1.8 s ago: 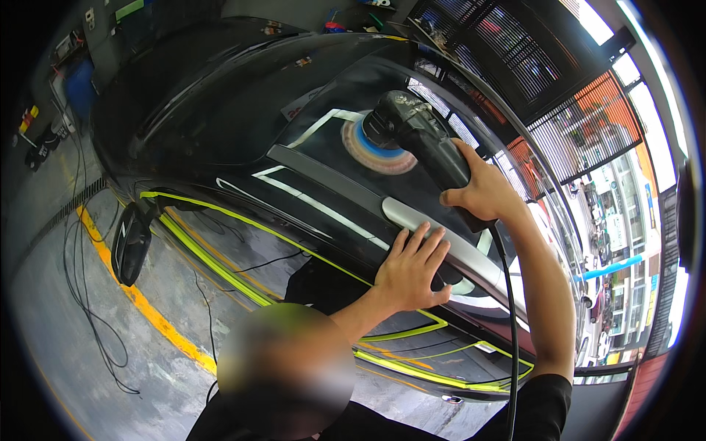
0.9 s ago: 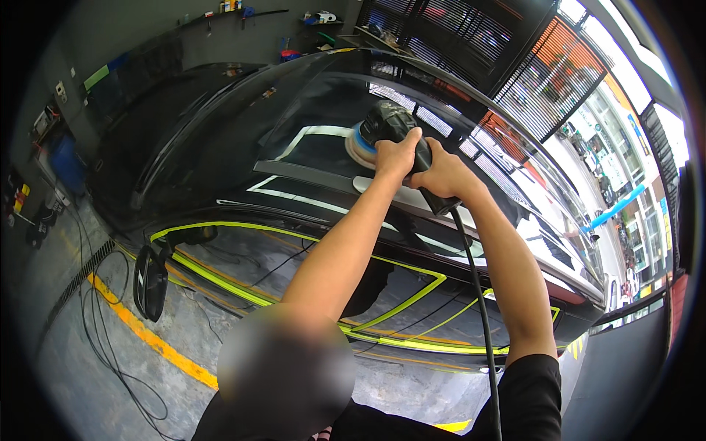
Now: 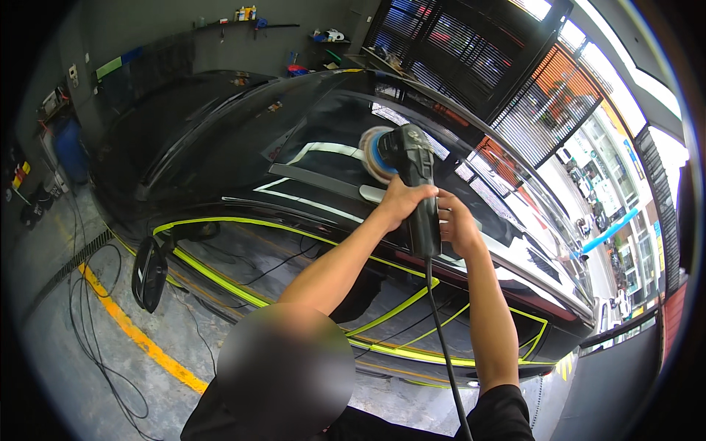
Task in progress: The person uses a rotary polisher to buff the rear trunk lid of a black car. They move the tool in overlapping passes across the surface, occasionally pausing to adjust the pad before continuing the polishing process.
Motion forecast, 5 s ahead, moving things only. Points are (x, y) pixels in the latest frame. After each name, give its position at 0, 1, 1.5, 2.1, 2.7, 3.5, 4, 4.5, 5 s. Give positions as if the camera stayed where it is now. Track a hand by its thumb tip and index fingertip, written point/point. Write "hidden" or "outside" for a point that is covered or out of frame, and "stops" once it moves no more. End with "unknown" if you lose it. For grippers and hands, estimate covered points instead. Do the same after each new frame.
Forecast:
black corded rotary polisher: (415, 176) (425, 305) (406, 327) (382, 356) (384, 354) (397, 351) (430, 352) (414, 348) (425, 351)
round wool polishing pad: (373, 155) (365, 259) (343, 283) (304, 336) (313, 324) (336, 297) (322, 288) (338, 305) (334, 294)
left hand: (434, 188)/(429, 182) (365, 249)/(399, 237) (340, 265)/(374, 254) (328, 266)/(360, 299) (304, 287)/(347, 292) (318, 294)/(328, 287) (288, 277)/(296, 260) (339, 309)/(335, 282) (298, 285)/(320, 272)
right hand: (433, 202)/(434, 188) (420, 345)/(425, 307) (399, 366)/(406, 323) (379, 401)/(385, 349) (379, 396)/(386, 350) (388, 396)/(399, 349) (415, 403)/(429, 354) (398, 395)/(416, 352) (409, 399)/(424, 351)

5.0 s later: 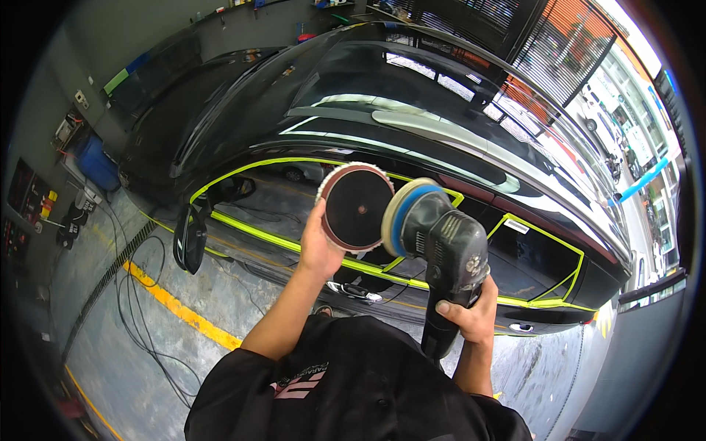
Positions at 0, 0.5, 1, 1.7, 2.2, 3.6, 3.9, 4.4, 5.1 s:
black corded rotary polisher: (451, 254) (438, 252) (443, 251) (447, 250) (446, 248) (465, 250) (456, 243) (442, 245) (461, 161)
round wool polishing pad: (359, 207) (370, 205) (368, 201) (368, 199) hidden (388, 206) (386, 211) (376, 217) (399, 136)
left hand: (322, 200)/(343, 187) (356, 203)/(377, 186) (346, 202)/(372, 188) (344, 199)/(370, 183) unknown
right hand: (437, 307)/(452, 258) (427, 305)/(439, 259) (429, 307)/(445, 257) (432, 306)/(450, 255) (430, 306)/(448, 253) (446, 305)/(457, 256) (449, 298)/(449, 257) (449, 290)/(436, 255) (494, 171)/(462, 167)

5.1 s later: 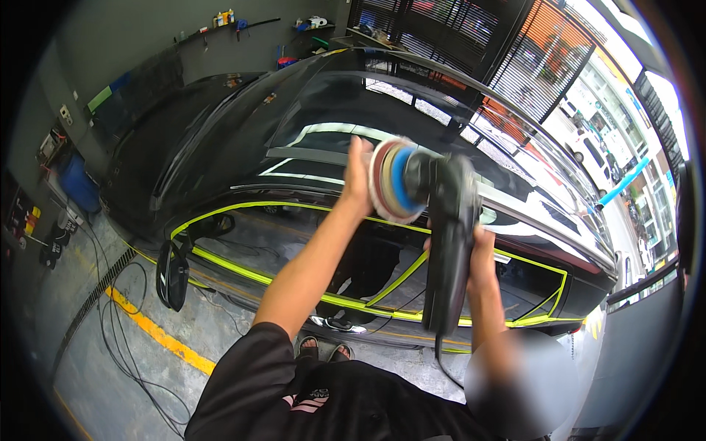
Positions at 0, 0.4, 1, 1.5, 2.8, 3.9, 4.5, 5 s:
black corded rotary polisher: (447, 209) (451, 139) (449, 143) (437, 140) (406, 136) (408, 135) (387, 130) (386, 130)
round wool polishing pad: (385, 180) (415, 134) (413, 140) (400, 141) (366, 135) (368, 137) (347, 134) (346, 134)
left hand: (352, 142)/(369, 146) (334, 155)/(310, 141) (331, 163)/(311, 144) (332, 165)/(314, 147) (333, 165)/(318, 147) stops
right hand: (480, 221)/(447, 213) (459, 117)/(448, 132) (441, 134)/(449, 133) (427, 140)/(438, 133) (391, 135)/(406, 122) (394, 135)/(408, 123) (371, 130)/(387, 117) (368, 131)/(384, 116)

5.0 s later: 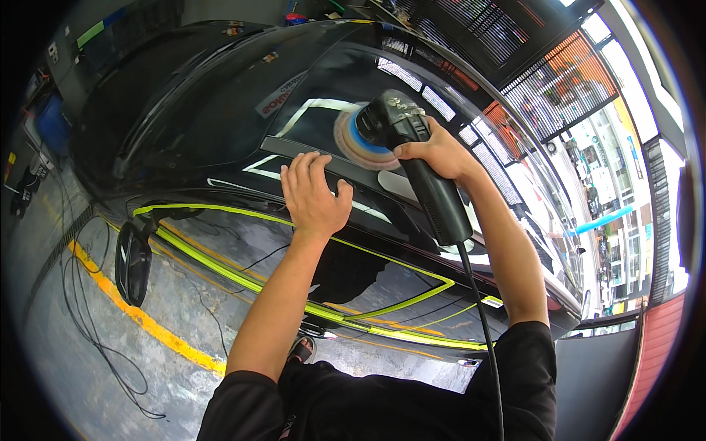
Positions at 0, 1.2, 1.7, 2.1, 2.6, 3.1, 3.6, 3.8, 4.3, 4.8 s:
black corded rotary polisher: (415, 152) (425, 153) (377, 129) (354, 120) (362, 121) (359, 117) (322, 113) (316, 109) (350, 99) (331, 113)
round wool polishing pad: (361, 143) (374, 144) (326, 131) (308, 125) (315, 127) (311, 127) (277, 126) (276, 121) (303, 114) (292, 112)
right hand: (397, 153)/(412, 128) (411, 153)/(428, 131) (359, 128)/(376, 104) (331, 119)/(352, 96) (340, 117)/(354, 98) (336, 113)/(349, 99) (292, 110)/(312, 89) (285, 107)/(310, 94) (320, 95)/(332, 97) (298, 101)/(325, 92)

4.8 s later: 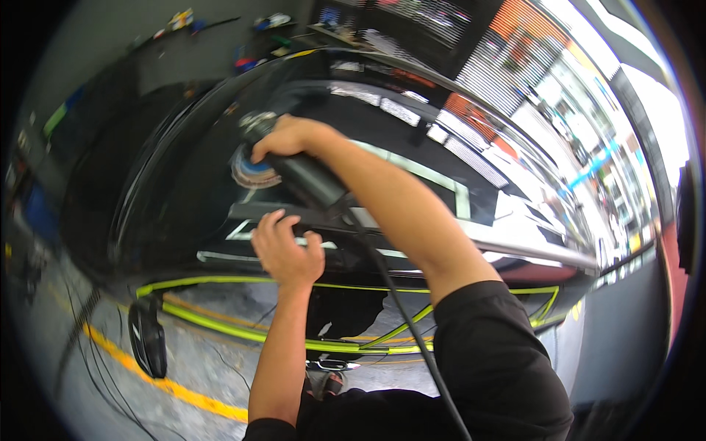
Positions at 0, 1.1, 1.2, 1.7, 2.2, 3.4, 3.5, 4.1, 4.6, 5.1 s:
black corded rotary polisher: (289, 163) (475, 194) (488, 199) (507, 205) (471, 183) (481, 138) (478, 134) (471, 122) (468, 120) (466, 118)
round wool polishing pad: (253, 172) (439, 189) (455, 193) (478, 197) (439, 181) (460, 137) (458, 134) (448, 125) (445, 123) (443, 121)
left hand: (303, 235)/(292, 220) (295, 232)/(285, 222) (295, 230)/(287, 221) outside/(569, 440) outside (337, 270)/(315, 249) (337, 270)/(315, 250) (341, 271)/(320, 254) (351, 263)/(332, 242) unknown
right hand: (254, 161)/(279, 143) (464, 186)/(464, 181) (479, 191)/(479, 189) (501, 191)/(500, 200) (462, 170)/(462, 179) (475, 123)/(478, 135) (471, 119)/(474, 131) (461, 106)/(465, 120) stops

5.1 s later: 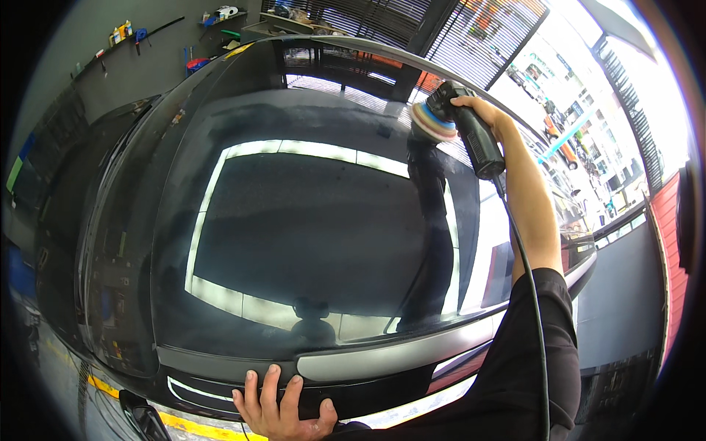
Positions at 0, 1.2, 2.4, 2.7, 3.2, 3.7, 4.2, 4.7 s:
black corded rotary polisher: (466, 119) (454, 111) (443, 104) (441, 103) (435, 99) (429, 96) (421, 91) (413, 89)
round wool polishing pad: (432, 125) (416, 114) (400, 110) (397, 109) (390, 107) (383, 105) (376, 101) (367, 99)
right hand: (453, 100)/(457, 118) (440, 92)/(447, 111) (426, 87)/(435, 105) (423, 85)/(433, 104) (418, 81)/(428, 100) (410, 77)/(421, 97) (403, 74)/(414, 93) (394, 70)/(406, 90)

